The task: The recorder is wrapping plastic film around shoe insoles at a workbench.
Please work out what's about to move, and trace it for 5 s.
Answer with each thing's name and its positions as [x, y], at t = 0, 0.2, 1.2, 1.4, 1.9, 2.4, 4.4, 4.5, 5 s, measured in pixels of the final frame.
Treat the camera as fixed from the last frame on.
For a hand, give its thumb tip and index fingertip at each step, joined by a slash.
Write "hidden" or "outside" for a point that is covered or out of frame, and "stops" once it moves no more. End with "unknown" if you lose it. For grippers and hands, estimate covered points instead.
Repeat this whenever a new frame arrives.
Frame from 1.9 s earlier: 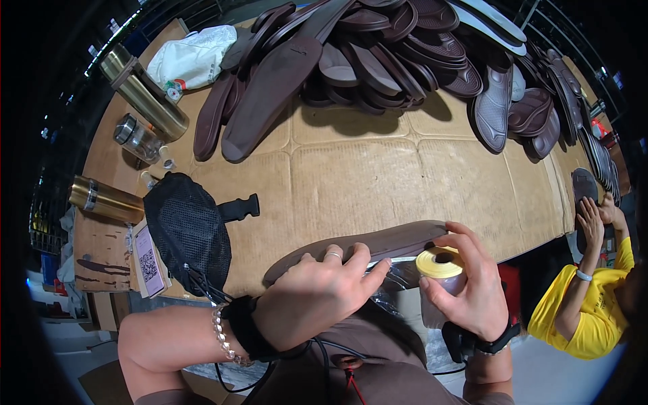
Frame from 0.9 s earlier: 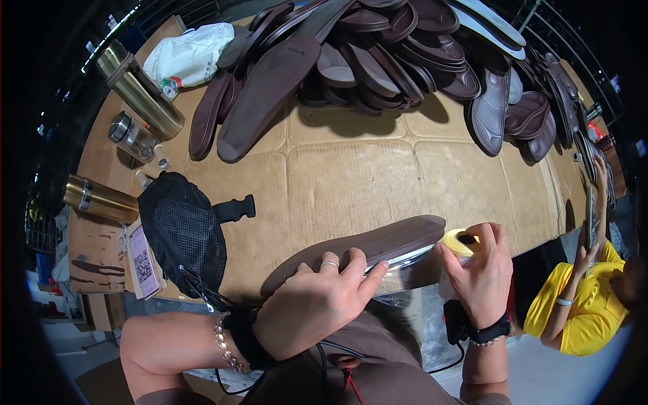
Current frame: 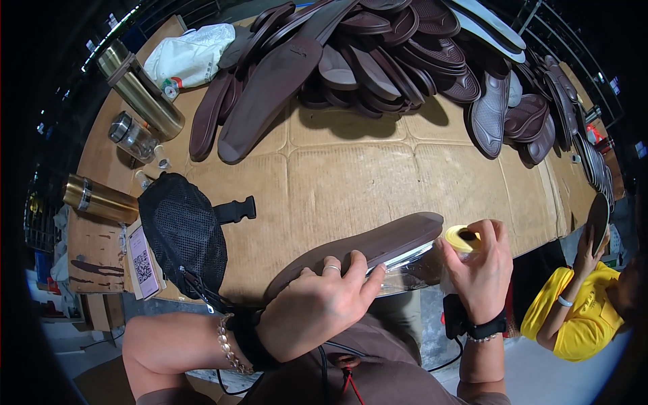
left hand: [350, 294]/[372, 266] [349, 294]/[372, 265] [345, 292]/[374, 264] [342, 288]/[373, 260] [333, 273]/[370, 248] [323, 262]/[364, 240] [351, 262]/[379, 231] [352, 262]/[379, 231] [357, 262]/[379, 232]
right hand: [443, 244]/[471, 234] [443, 242]/[470, 232] [440, 238]/[468, 230] [440, 238]/[462, 218] [436, 230]/[447, 210] [433, 230]/[438, 210] [435, 227]/[448, 214] stops

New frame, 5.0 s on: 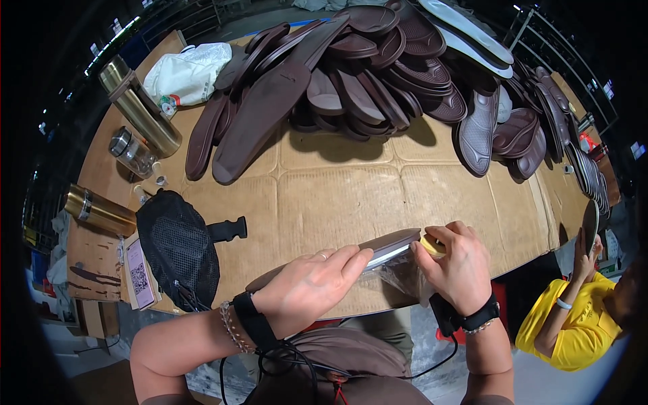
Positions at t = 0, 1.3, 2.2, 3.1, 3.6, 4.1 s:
left hand: [341, 281]/[363, 252] [318, 286]/[356, 266] [342, 276]/[389, 245] [333, 276]/[374, 252] [330, 281]/[376, 256] [330, 282]/[375, 257]

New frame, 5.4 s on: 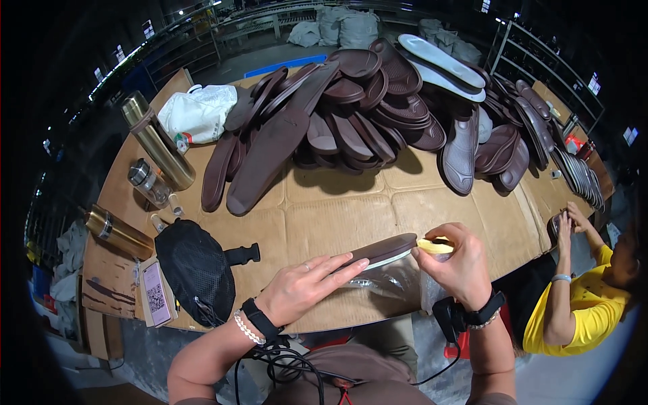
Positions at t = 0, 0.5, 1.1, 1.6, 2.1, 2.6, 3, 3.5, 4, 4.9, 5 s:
left hand: [333, 284]/[363, 261] [329, 280]/[351, 262] [323, 288]/[343, 239] [318, 328]/[343, 245] [324, 304]/[344, 256] [350, 301]/[373, 243] [371, 294]/[384, 248] [366, 307]/[383, 247] [368, 307]/[384, 248] [371, 307]/[395, 243] [373, 305]/[394, 246]
right hand: [419, 250]/[432, 237] [418, 262]/[420, 239] [420, 251]/[426, 228] [405, 265]/[411, 233] [393, 286]/[399, 247] [387, 289]/[390, 256] [386, 295]/[390, 261] [389, 296]/[404, 259] [393, 288]/[409, 258] [395, 297]/[408, 259] [397, 302]/[408, 258]

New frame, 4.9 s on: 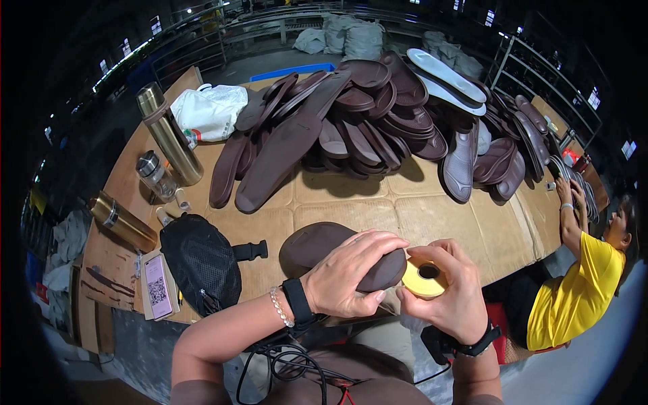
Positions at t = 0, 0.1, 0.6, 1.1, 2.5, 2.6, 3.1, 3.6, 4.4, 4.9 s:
left hand: [379, 301]/[401, 241] [381, 298]/[400, 244] [373, 299]/[390, 247] [372, 304]/[389, 256] [372, 308]/[380, 258] [369, 312]/[378, 258] [366, 316]/[377, 262] [367, 335]/[392, 276] [362, 330]/[372, 275] [353, 333]/[368, 280]
right hand: [402, 291]/[414, 255] [403, 295]/[413, 254] [397, 296]/[424, 259] [399, 285]/[427, 253] [394, 300]/[430, 244] [394, 297]/[427, 248] [393, 286]/[422, 252] [396, 301]/[428, 263] [375, 313]/[411, 259] [380, 306]/[411, 258]

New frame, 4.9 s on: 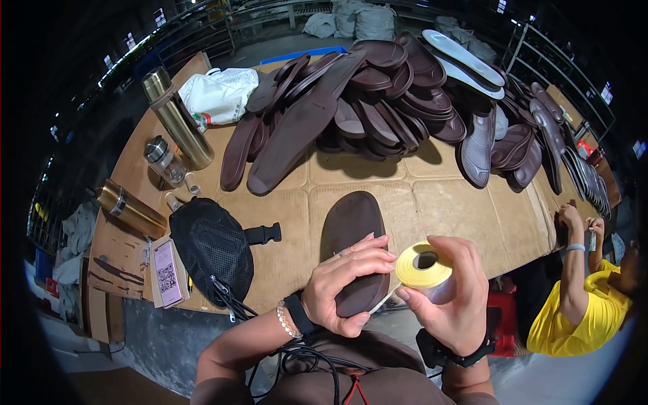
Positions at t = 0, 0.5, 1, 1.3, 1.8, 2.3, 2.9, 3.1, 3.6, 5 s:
right hand: [398, 293]/[432, 242] [396, 288]/[425, 242] [403, 296]/[437, 248] [405, 295]/[438, 248] [407, 285]/[442, 243] [385, 294]/[420, 238] [396, 284]/[429, 243] [399, 282]/[429, 245] [405, 283]/[432, 248] [409, 274]/[438, 241]

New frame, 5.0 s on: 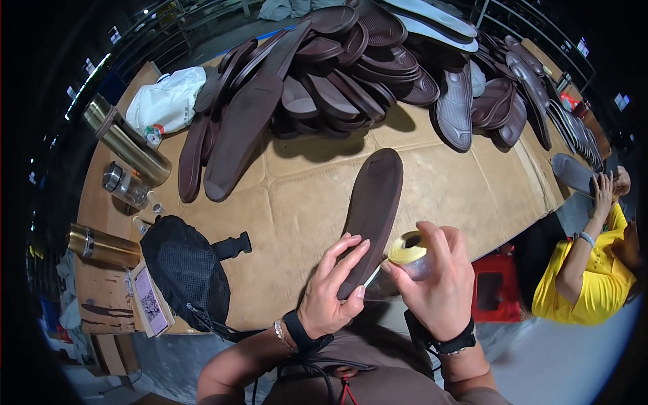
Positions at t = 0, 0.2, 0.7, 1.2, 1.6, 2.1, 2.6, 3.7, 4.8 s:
left hand: [363, 290]/[363, 243] [362, 289]/[360, 242] [361, 290]/[360, 243] [362, 289]/[360, 242] [363, 288]/[353, 233] [358, 277]/[352, 228] [366, 279]/[356, 229] [368, 278]/[356, 229] [368, 269]/[355, 231]
right hand: [394, 267]/[422, 225] [389, 264]/[415, 223] [392, 265]/[415, 225] [393, 264]/[415, 224] [388, 265]/[411, 222] [377, 271]/[394, 220] [388, 260]/[409, 217] unknown

